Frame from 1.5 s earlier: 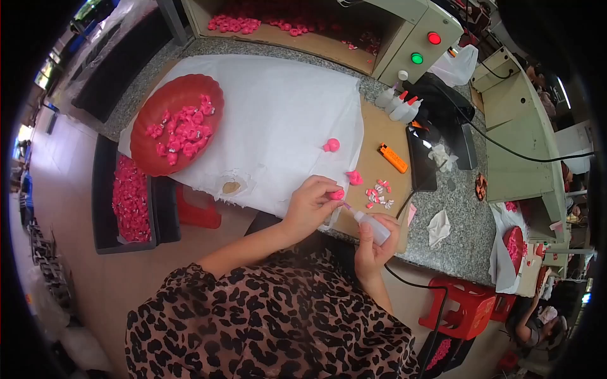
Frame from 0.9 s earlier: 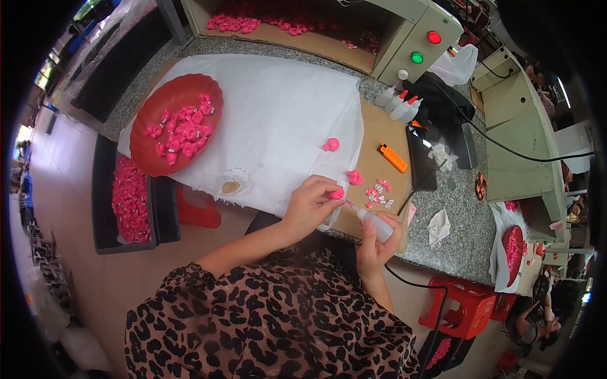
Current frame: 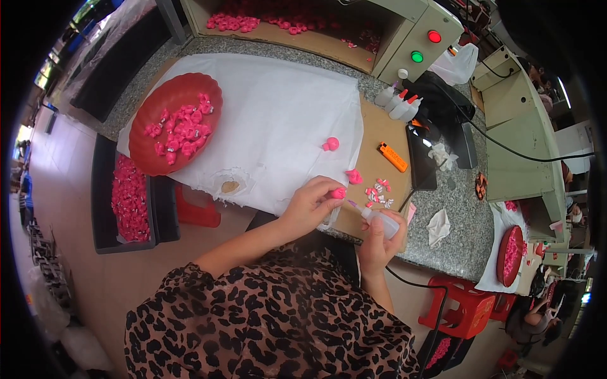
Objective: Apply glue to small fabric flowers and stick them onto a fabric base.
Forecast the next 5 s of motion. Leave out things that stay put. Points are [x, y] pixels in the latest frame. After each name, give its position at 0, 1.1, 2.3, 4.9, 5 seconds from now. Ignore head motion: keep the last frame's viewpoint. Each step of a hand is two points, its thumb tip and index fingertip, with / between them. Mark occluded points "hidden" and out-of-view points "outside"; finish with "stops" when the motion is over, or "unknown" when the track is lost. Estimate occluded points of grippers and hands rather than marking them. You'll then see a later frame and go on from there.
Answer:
left hand: [338, 201]/[343, 191] [336, 201]/[347, 196] [336, 201]/[343, 193] [336, 207]/[331, 195] [336, 207]/[331, 195]

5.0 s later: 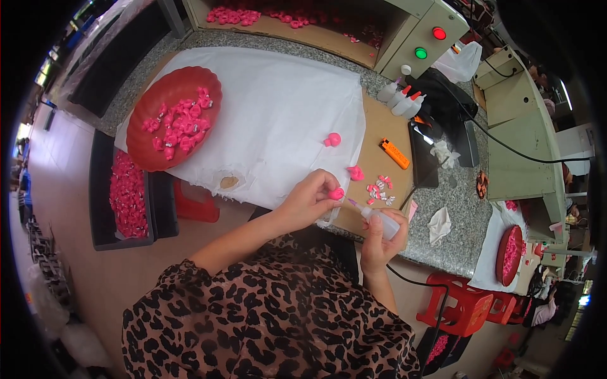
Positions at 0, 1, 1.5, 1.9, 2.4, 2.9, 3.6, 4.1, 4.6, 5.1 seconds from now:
small translucent glue bottle: [382, 223] [406, 218] [386, 211] [395, 214] [377, 218] [373, 218] [368, 225] [362, 228] stops
small pink figure: [337, 193] [335, 193] [339, 197] [341, 201] [343, 203] stops
tiny pink and white piece: hidden hidden hidden [370, 203] [354, 208] [350, 209] [355, 210] [350, 212] hidden hidden
left hand: [338, 204]/[334, 192] [340, 208]/[332, 197] [340, 208]/[337, 202] [343, 207]/[345, 197] [345, 207]/[351, 199] [345, 209]/[350, 202] [348, 211]/[355, 202] [347, 211]/[356, 212] stops
right hand: [378, 219]/[385, 215] [406, 224]/[408, 210] [375, 200]/[379, 208] [378, 205]/[376, 206] [362, 210]/[360, 208] [358, 209]/[356, 208] [363, 207]/[356, 206] [358, 209]/[351, 210] [354, 209]/[345, 212] [356, 209]/[346, 213]

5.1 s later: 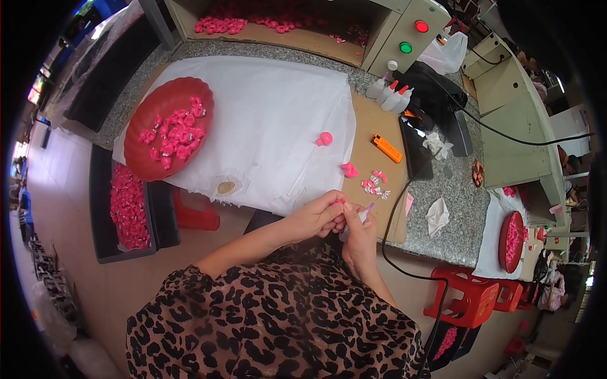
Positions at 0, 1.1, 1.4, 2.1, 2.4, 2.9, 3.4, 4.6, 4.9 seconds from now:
small translucent glue bottle: [355, 223] [360, 223] [359, 223] [359, 219] [373, 210] [362, 201] [382, 209] [368, 216] [368, 216]
small pink figure: [349, 171] [349, 171] [349, 171] [349, 171] [351, 167] [344, 199] [328, 184] stops
left hand: [343, 207]/[350, 211] [336, 204]/[346, 209] [332, 200]/[347, 206] [193, 129]/[185, 122] [347, 186]/[355, 176] [343, 209]/[349, 198] [332, 195]/[333, 183] stops
right hand: [351, 205]/[342, 210] [355, 205]/[352, 213] [353, 206]/[351, 213] [368, 206]/[358, 203] [384, 203]/[373, 198] [374, 199]/[367, 189] [380, 208]/[384, 199] [357, 216]/[370, 208] [360, 215]/[369, 208]

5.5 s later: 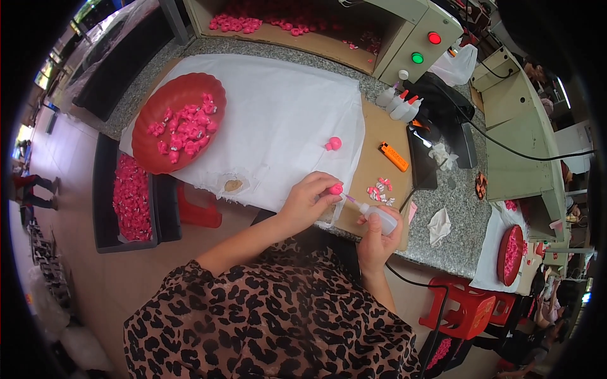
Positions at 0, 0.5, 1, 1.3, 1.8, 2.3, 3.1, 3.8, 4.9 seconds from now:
small translucent glue bottle: [380, 218] [386, 214] [384, 213] [384, 213] [383, 214] [382, 216] [381, 219] [409, 218] [399, 213]
small pink figure: [336, 189] [337, 195] [339, 196] [338, 196] [338, 196] [337, 196] [336, 196] [331, 195] [343, 202]
left hand: [335, 197]/[340, 187] [335, 201]/[344, 194] [336, 202]/[344, 194] [336, 202]/[345, 194] [336, 202]/[345, 194] [335, 201]/[344, 192] [335, 203]/[340, 194] [337, 209]/[329, 196] [342, 205]/[350, 194]

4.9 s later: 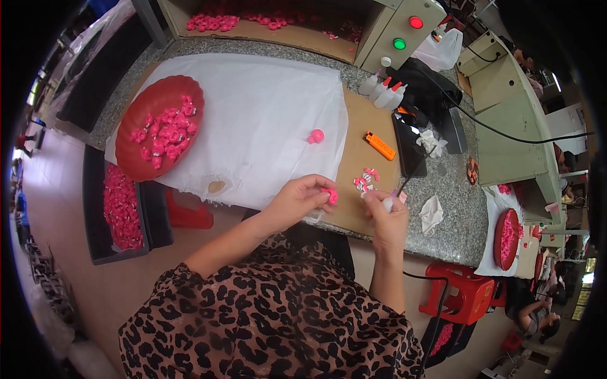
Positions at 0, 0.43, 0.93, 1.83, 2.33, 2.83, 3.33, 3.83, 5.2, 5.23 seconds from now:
small translucent glue bottle: [389, 204] [365, 207] [359, 211] [350, 220] [353, 223] [342, 221] [341, 224] hidden [352, 221] [352, 221]
small pink figure: [330, 196] [329, 192] [328, 192] [335, 201] [340, 205] [330, 201] [331, 203] [334, 201] hidden hidden
tiny pink and white piece: [363, 194] [340, 194] [337, 195] hidden hidden hidden hidden hidden hidden hidden
left hand: [329, 199]/[337, 187] [330, 194]/[334, 187] [329, 197]/[332, 191] [342, 210]/[356, 203] [343, 213]/[354, 209] [330, 205]/[345, 207] [332, 206]/[341, 211] [334, 203]/[342, 211] [179, 118]/[168, 112] [186, 115]/[174, 107]
right hand: [369, 198]/[370, 198] [347, 199]/[346, 197] [342, 203]/[340, 201] [349, 202]/[342, 203] [350, 207]/[345, 207] [341, 204]/[335, 207] [341, 205]/[330, 212] unknown

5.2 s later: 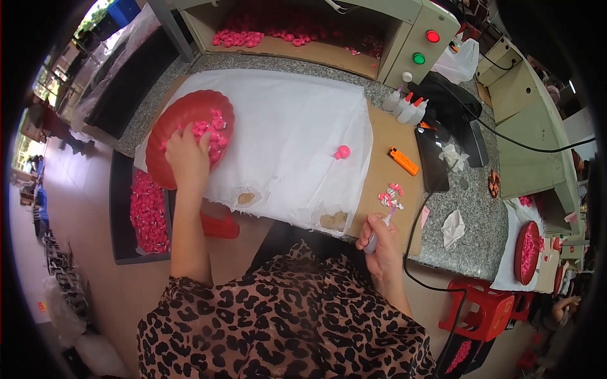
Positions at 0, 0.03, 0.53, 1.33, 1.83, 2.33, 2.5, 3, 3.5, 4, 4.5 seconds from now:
small translucent glue bottle: [376, 235] [375, 235] [382, 222] [387, 227] [383, 226] [384, 225] [384, 226] [382, 226] [386, 225] stops
small pink figure: [342, 153] [342, 153] [348, 176] [344, 194] stops
left hand: [209, 132]/[197, 125] [216, 129]/[204, 120] [349, 183]/[349, 176] [346, 204]/[347, 196] stops
right hand: [376, 217]/[371, 225] [376, 217]/[370, 225] [388, 220]/[383, 211] [381, 227]/[391, 220] stops

